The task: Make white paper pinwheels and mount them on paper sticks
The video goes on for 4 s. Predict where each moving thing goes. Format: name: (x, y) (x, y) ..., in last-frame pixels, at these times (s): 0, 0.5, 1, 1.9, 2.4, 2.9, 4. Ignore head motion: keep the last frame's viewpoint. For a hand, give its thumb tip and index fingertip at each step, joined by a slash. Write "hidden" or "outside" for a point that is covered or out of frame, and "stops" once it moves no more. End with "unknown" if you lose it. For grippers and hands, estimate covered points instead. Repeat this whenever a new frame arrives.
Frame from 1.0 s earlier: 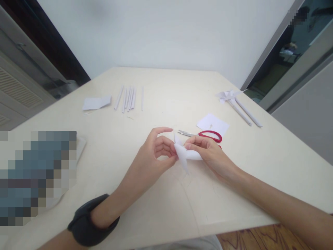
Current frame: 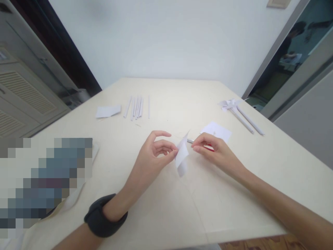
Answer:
white paper pinwheel head: (182, 153) (181, 158) (166, 137) (174, 143) (185, 154) (188, 157) (178, 175)
long thin white paper stick: (149, 108) (149, 108) (153, 109) (149, 145) (165, 148) (167, 147) (164, 144)
left hand: (179, 150)/(172, 139) (176, 150)/(170, 152) (162, 134)/(159, 134) (169, 145)/(165, 143) (178, 152)/(178, 151) (179, 152)/(179, 147) (166, 156)/(171, 152)
right hand: (195, 147)/(194, 150) (152, 115)/(152, 111) (159, 115)/(160, 112) (203, 137)/(199, 134) (188, 157)/(183, 155) (188, 157)/(185, 159) (186, 174)/(184, 179)

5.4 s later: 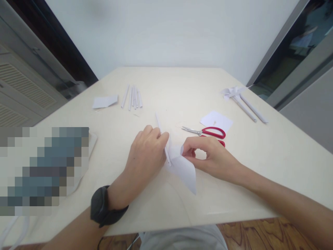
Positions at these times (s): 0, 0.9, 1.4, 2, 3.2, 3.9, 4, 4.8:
white paper pinwheel head: (179, 163) (189, 141) (163, 123) (121, 94) (217, 92) (214, 94) (215, 93) (211, 95)
long thin white paper stick: (163, 140) (165, 132) (164, 137) (163, 144) (235, 108) (232, 109) (233, 110) (231, 108)
left hand: (160, 147)/(163, 153) (166, 137)/(167, 139) unknown
right hand: (184, 157)/(185, 163) (193, 144)/(190, 145) (181, 155)/(173, 138) (178, 161)/(175, 168) (239, 115)/(241, 111) (242, 113)/(245, 109) (243, 113)/(245, 109) (240, 112)/(242, 113)

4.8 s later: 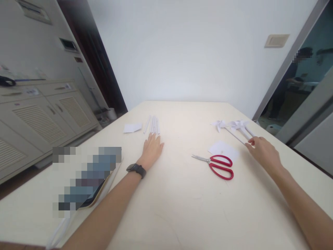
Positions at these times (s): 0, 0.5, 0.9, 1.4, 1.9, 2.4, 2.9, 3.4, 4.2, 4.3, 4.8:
white paper square: (133, 128) (133, 128) (133, 128) (133, 128) (147, 131) (168, 136) (204, 145) (199, 148) (205, 158) (207, 159) (209, 155)
white paper square: hidden hidden hidden hidden hidden hidden hidden hidden (186, 159) (185, 159) (193, 169)
right hand: (247, 143)/(250, 144) (234, 143)/(235, 145) (231, 145)/(230, 147) (228, 146)/(227, 149) (229, 145)/(227, 148) (227, 146)/(225, 150) (219, 145)/(205, 155) (211, 154)/(213, 159) (211, 153)/(213, 158) (212, 153)/(216, 160) (216, 149)/(221, 153)

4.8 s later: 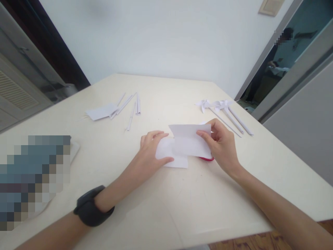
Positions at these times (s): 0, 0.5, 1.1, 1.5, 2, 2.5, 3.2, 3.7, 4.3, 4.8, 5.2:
white paper square: (190, 140) (179, 142) (173, 143) (174, 144) (179, 145) (183, 138) (184, 137) (181, 139) (180, 136) (178, 135) (188, 148)
white paper square: (172, 156) (179, 164) stops
left hand: (173, 156)/(170, 138) (176, 153)/(178, 155) (169, 143)/(175, 147) (171, 144)/(172, 146) (178, 159)/(180, 154) (177, 159)/(176, 157) (174, 155)/(173, 155) (171, 148)/(170, 153) (168, 143)/(166, 147) (163, 140)/(163, 144) (174, 154)/(172, 159)
right hand: (199, 132)/(204, 135) (198, 143)/(186, 132) (198, 154)/(176, 148) (196, 157)/(175, 148) (180, 155)/(180, 149) (183, 150)/(184, 146) (183, 149)/(185, 144) (188, 140)/(190, 144) (189, 143)/(195, 149) (189, 146)/(197, 152) (190, 145)/(201, 149)

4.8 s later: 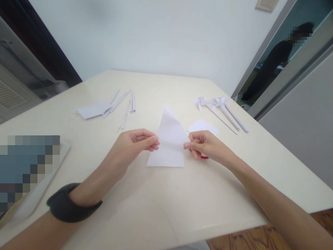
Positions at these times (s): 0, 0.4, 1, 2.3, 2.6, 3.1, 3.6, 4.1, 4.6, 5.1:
white paper square: (171, 132) (183, 147) (185, 156) (184, 142) (186, 147) (182, 165) (175, 175) (170, 157) (169, 151) (174, 146)
left hand: (158, 138)/(158, 142) (169, 152)/(168, 157) (170, 159)/(169, 163) (166, 144)/(164, 148) (168, 145)/(167, 146) (179, 164)/(180, 162) (178, 161)/(179, 162) (168, 145)/(168, 150) (163, 140)/(163, 143) (168, 143)/(166, 141)
right hand: (185, 143)/(192, 150) (185, 142)/(197, 147) (188, 139)/(197, 140) (189, 141)/(185, 141) (192, 143)/(181, 141) (185, 154)/(175, 151) (180, 159)/(182, 162) (181, 146)/(183, 157) (180, 152)/(180, 153) (187, 140)/(186, 139)

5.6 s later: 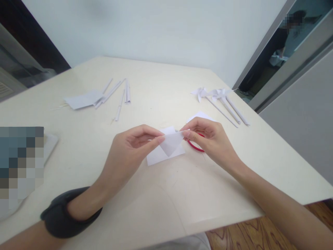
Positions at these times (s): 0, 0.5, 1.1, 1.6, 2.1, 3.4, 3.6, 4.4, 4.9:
white paper square: (171, 142) (171, 143) (167, 149) (167, 143) (168, 145) (168, 154) (170, 149) (179, 151) (183, 145)
left hand: (164, 138)/(163, 139) (166, 139)/(165, 139) (170, 149)/(169, 151) (166, 141)/(164, 143) (166, 145)/(168, 145) (166, 143)/(165, 145) (169, 144)/(165, 147) (171, 152)/(171, 156) (175, 157)/(180, 146)
right hand: (184, 133)/(182, 135) (184, 133)/(186, 139) (176, 150)/(179, 150) (181, 140)/(185, 144) (179, 144)/(180, 146) (177, 146)/(181, 150) (178, 145)/(181, 150) (181, 139)/(187, 151) (187, 131)/(188, 142)

